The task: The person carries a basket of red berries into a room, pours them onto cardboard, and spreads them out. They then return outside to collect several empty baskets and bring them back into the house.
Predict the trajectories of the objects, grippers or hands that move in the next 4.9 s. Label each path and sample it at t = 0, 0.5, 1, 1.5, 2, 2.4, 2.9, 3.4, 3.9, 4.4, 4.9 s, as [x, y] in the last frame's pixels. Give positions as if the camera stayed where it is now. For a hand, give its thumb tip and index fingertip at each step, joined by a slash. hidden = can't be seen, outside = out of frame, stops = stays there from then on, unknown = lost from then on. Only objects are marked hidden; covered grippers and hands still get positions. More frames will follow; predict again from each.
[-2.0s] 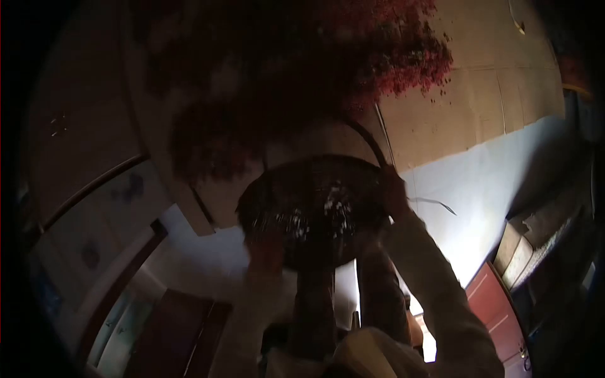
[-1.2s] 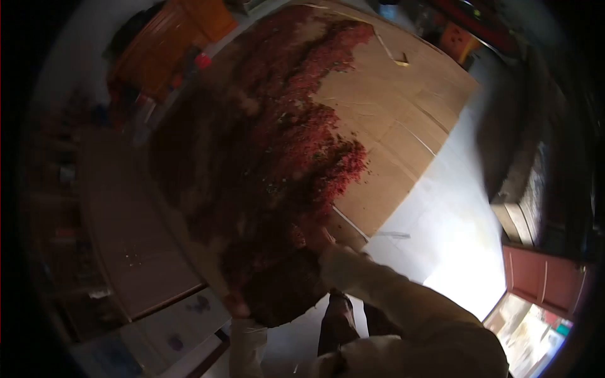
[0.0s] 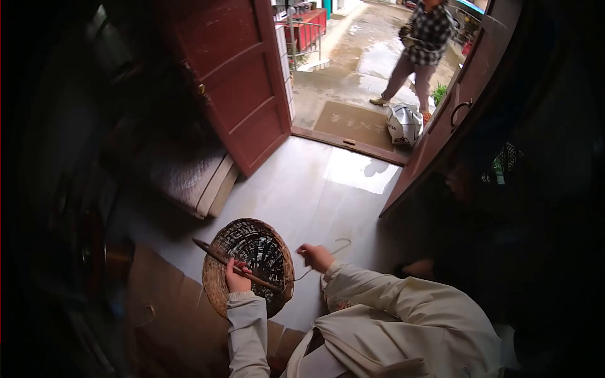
round brown wicker basket with wire hook: [249, 266] [308, 159] [348, 107] [368, 76] [374, 52] [381, 41] [411, 41] [440, 60] [456, 101] [454, 112] [454, 112]
left hand: [228, 259]/[233, 261] [295, 148]/[297, 152] [350, 95]/[352, 100] [371, 66]/[371, 69] [376, 45]/[376, 46] [387, 36]/[386, 37] [411, 35]/[410, 35] [445, 57]/[444, 57] [454, 95]/[453, 97] [440, 107]/[440, 106] [432, 121]/[434, 122]
right hand: [298, 255]/[298, 248] [410, 153]/[410, 155] [421, 140]/[430, 137] [417, 116]/[411, 121] [408, 79]/[406, 82] [411, 77]/[411, 79] [427, 70]/[427, 71] [434, 77]/[434, 78] [435, 84]/[434, 85] [423, 82]/[422, 82] [418, 87]/[416, 87]

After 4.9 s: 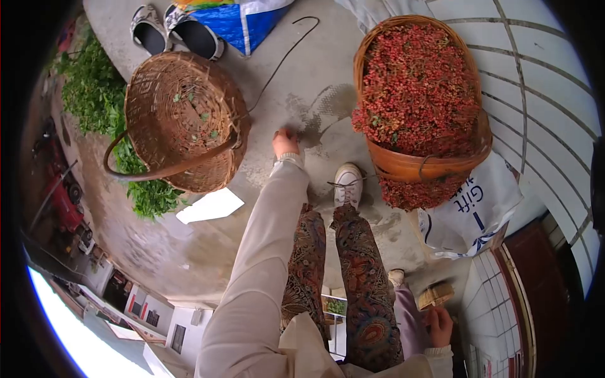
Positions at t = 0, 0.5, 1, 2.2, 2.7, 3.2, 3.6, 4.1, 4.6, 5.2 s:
oval orange wicker basket of red berries: [420, 113] [420, 113] [418, 115] [470, 334] [497, 332] [517, 306] [541, 280] [554, 216] [563, 210] [582, 230]
left hand: [295, 138]/[288, 132] [398, 142]/[398, 130] [220, 332]/[223, 326] [184, 377]/[186, 374] outside [551, 316]/[549, 314] unknown
right hand: [433, 312]/[430, 311] [461, 219]/[450, 212] [464, 156]/[455, 165] [482, 360]/[475, 363] [501, 346]/[499, 348] [518, 317]/[518, 317] [542, 288]/[542, 289] [552, 230]/[550, 228] [565, 216]/[560, 218] unknown

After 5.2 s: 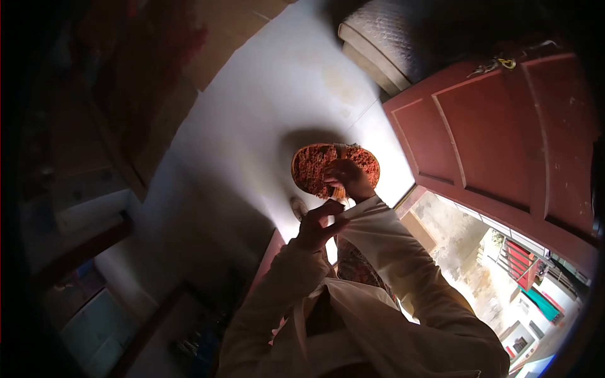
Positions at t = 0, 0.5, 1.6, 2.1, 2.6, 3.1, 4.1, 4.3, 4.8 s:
left hand: [352, 228]/[347, 221] [396, 284]/[410, 267] [425, 334]/[412, 330] [120, 266]/[100, 247] [98, 209]/[88, 200] [94, 225]/[63, 215] [141, 339]/[70, 317] [85, 301]/[67, 214] [303, 229]/[308, 192]
right hand: [337, 170]/[334, 162] [430, 92]/[430, 90] [319, 102]/[321, 61] [245, 286]/[228, 278] outside/[233, 372] outside outside/[214, 348] [222, 366]/[220, 332] [389, 181]/[381, 174]

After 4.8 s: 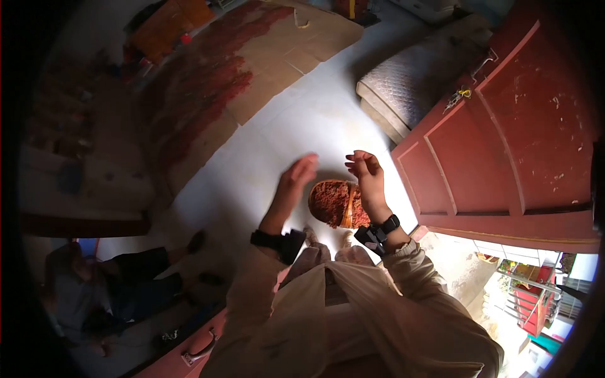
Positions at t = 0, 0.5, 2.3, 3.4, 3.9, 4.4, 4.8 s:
oval orange wicker basket of red berries: [342, 204] [342, 204] [327, 186] [307, 145] [314, 144] stops
left hand: [307, 163]/[313, 156] [285, 163]/[286, 162] [299, 219]/[300, 217] [309, 167]/[304, 166] [312, 152]/[310, 155] [309, 143]/[308, 147] [310, 144]/[309, 148]
right hand: [356, 156]/[353, 155] [360, 175]/[356, 180] [322, 194]/[330, 193] [294, 131]/[298, 130] [294, 122]/[300, 122] [297, 119]/[303, 119] [298, 119]/[304, 119]

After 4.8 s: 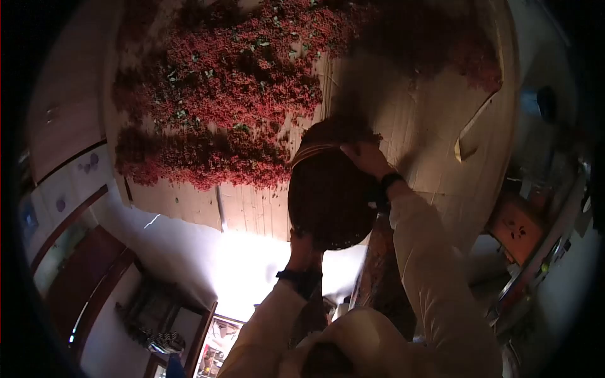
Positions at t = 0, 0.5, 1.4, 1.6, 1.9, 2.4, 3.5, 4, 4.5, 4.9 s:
oval orange wicker basket of red berries: [334, 187] [345, 190] [394, 195] [403, 196] [411, 198] [358, 195] [425, 193] [459, 186] [475, 183] [485, 185]
left hand: [314, 228]/[307, 221] [325, 227]/[316, 226] [365, 234]/[354, 224] [382, 235]/[371, 224] [387, 239]/[379, 231] [343, 241]/[335, 230] [402, 226]/[394, 220] [445, 215]/[436, 213] [460, 209]/[448, 205] [470, 216]/[457, 211]
right hand: [345, 148]/[357, 148] [353, 148]/[364, 150] [404, 153]/[412, 158] [413, 157]/[420, 163] [416, 158]/[423, 164] [356, 152]/[370, 158] [435, 150]/[435, 158] [468, 149]/[467, 158] [486, 151]/[484, 159] [496, 152]/[494, 161]

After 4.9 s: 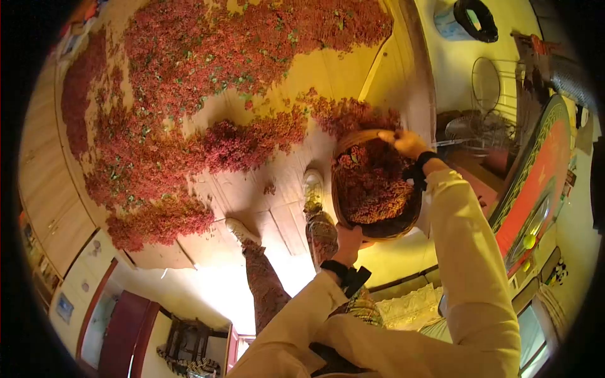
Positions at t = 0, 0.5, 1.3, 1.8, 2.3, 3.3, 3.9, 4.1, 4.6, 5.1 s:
oval orange wicker basket of red berries: [376, 184] [356, 193] [351, 185] [387, 174] [391, 175] [315, 207] [373, 204] [366, 214] [275, 229] [199, 247]
left hand: [357, 229]/[345, 221] [342, 241]/[335, 231] [336, 234]/[329, 220] [373, 219]/[364, 211] [375, 219]/[363, 211] [311, 254]/[300, 244] [349, 242]/[336, 234] [345, 256]/[335, 247] [276, 267]/[274, 260] [206, 279]/[207, 273]
right hand: [380, 136]/[395, 139] [357, 146]/[372, 147] [351, 138]/[368, 139] [391, 128]/[405, 131] [398, 127]/[410, 131] [307, 162]/[329, 157] [392, 158]/[402, 159] [373, 163]/[389, 162] [249, 192]/[279, 179] [173, 217]/[192, 204]

